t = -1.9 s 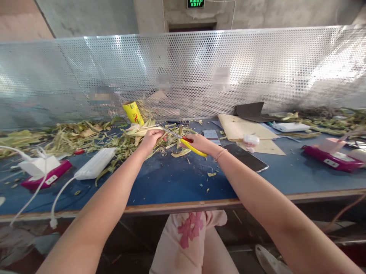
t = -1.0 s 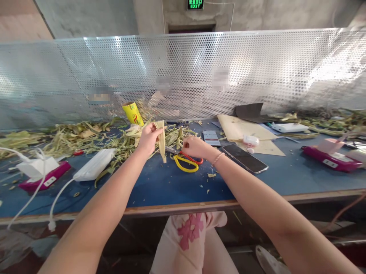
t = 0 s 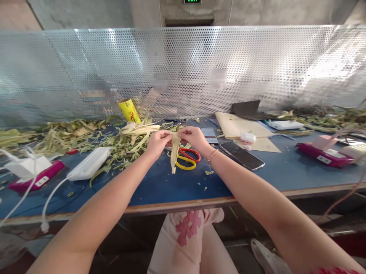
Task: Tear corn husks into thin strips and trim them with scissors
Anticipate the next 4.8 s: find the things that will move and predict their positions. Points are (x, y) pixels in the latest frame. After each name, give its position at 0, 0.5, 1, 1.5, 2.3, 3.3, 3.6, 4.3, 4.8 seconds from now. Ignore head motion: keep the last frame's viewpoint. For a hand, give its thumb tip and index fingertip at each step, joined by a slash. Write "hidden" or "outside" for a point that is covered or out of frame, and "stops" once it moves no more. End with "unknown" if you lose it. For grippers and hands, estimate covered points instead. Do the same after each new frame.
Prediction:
right hand: (175, 135)/(178, 135) (177, 135)/(178, 134) (177, 138)/(175, 139) (175, 138)/(176, 138) (178, 139)/(176, 141) (178, 138)/(176, 138) (177, 138)/(179, 137) (177, 139)/(176, 138) (213, 136)/(210, 133)

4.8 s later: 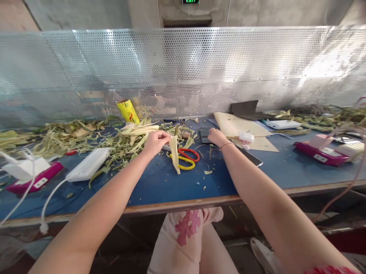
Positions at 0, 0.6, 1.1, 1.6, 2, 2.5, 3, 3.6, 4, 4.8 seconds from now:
pale green corn husk: (174, 151) (177, 155) (178, 155) (177, 153) (174, 153) (171, 149) (198, 119) (175, 156) (177, 153) (179, 155)
left hand: (174, 138)/(171, 139) (178, 140)/(175, 140) (176, 139)/(173, 139) (175, 138)/(173, 137) (176, 135)/(174, 138) (163, 129)/(163, 135) unknown
right hand: (212, 136)/(209, 133) (173, 140)/(170, 141) (174, 139)/(172, 139) (175, 139)/(174, 138) (177, 140)/(174, 136) (178, 135)/(177, 135) (207, 114)/(210, 116) (177, 140)/(173, 139) stops

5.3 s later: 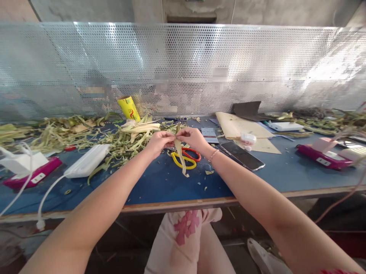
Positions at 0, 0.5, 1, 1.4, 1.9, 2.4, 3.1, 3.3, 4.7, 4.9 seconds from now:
pale green corn husk: (180, 155) (177, 154) (177, 153) (172, 154) stops
left hand: (178, 138)/(174, 137) (178, 137)/(175, 138) (176, 139)/(173, 136) (172, 141)/(171, 137) (176, 140)/(173, 137) (174, 141)/(173, 138) (175, 137)/(173, 136) (175, 136)/(173, 135) (170, 140)/(170, 136) (170, 141)/(170, 136)
right hand: (177, 138)/(177, 137) (178, 137)/(177, 136) (181, 136)/(175, 140) (179, 139)/(172, 140) (179, 138)/(175, 139) (182, 138)/(176, 142) (178, 137)/(175, 136) (178, 136)/(176, 135) (183, 139)/(179, 145) (177, 140)/(175, 139)

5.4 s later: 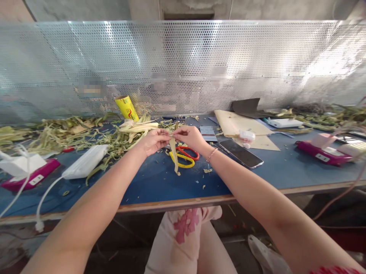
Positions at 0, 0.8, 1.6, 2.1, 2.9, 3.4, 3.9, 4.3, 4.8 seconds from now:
pale green corn husk: (174, 153) (175, 151) (175, 150) (174, 150) (177, 147) (177, 146) (177, 146) (178, 141) (164, 132)
left hand: (171, 139)/(167, 133) (175, 138)/(170, 135) (174, 137)/(170, 134) (173, 135)/(169, 134) (174, 137)/(170, 135) (175, 137)/(170, 135) (175, 137)/(171, 136) (176, 140)/(174, 135) (163, 131)/(159, 129)
right hand: (173, 136)/(172, 136) (174, 136)/(174, 136) (174, 136)/(175, 135) (174, 136)/(175, 137) (173, 136)/(175, 136) (173, 135)/(174, 136) (173, 138)/(175, 135) (177, 133)/(175, 130) (184, 161)/(183, 154)

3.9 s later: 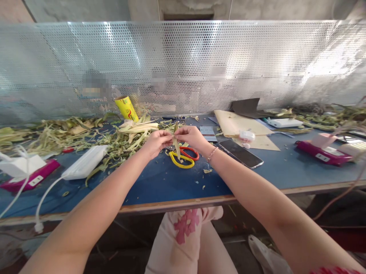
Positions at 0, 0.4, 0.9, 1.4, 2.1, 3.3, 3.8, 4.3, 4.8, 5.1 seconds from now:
scissors with red and yellow handles: (180, 155) (180, 155) (175, 153) (177, 148) (172, 142) hidden (175, 137) stops
pale green corn husk: (177, 146) (178, 141) (163, 132) (149, 118) (148, 119) (158, 120) (148, 126) stops
left hand: (175, 137)/(170, 137) (176, 140)/(174, 135) (162, 132)/(159, 130) (148, 125)/(144, 126) (150, 124)/(146, 126) (155, 128)/(153, 126) (154, 127)/(152, 129) (155, 128)/(153, 128) stops
right hand: (173, 138)/(175, 135) (177, 133)/(175, 130) (184, 161)/(183, 154) (178, 150)/(181, 152) (167, 148)/(177, 150) unknown

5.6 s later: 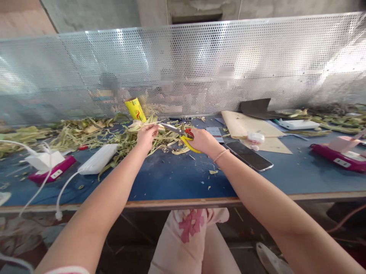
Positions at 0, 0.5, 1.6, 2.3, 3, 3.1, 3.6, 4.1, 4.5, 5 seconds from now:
scissors with red and yellow handles: (183, 135) (182, 140) (182, 141) (188, 155) stops
pale green corn husk: (155, 128) (156, 128) (159, 131) (177, 133) (176, 134) (177, 134) (181, 133) stops
left hand: (160, 125)/(156, 126) (161, 127)/(158, 126) (166, 130)/(162, 130) (181, 137)/(176, 135) (184, 140)/(172, 132) (184, 140)/(173, 132) (183, 136)/(180, 134) (182, 133)/(182, 131) (182, 134)/(182, 133) (180, 134)/(180, 134)
right hand: (181, 140)/(190, 137) (179, 144)/(191, 139) (182, 145)/(192, 143) (181, 137)/(176, 133) (181, 136)/(178, 138) (181, 135)/(179, 138) (182, 132)/(181, 135) (179, 134)/(180, 138) (179, 135)/(180, 138) (175, 139)/(179, 140)

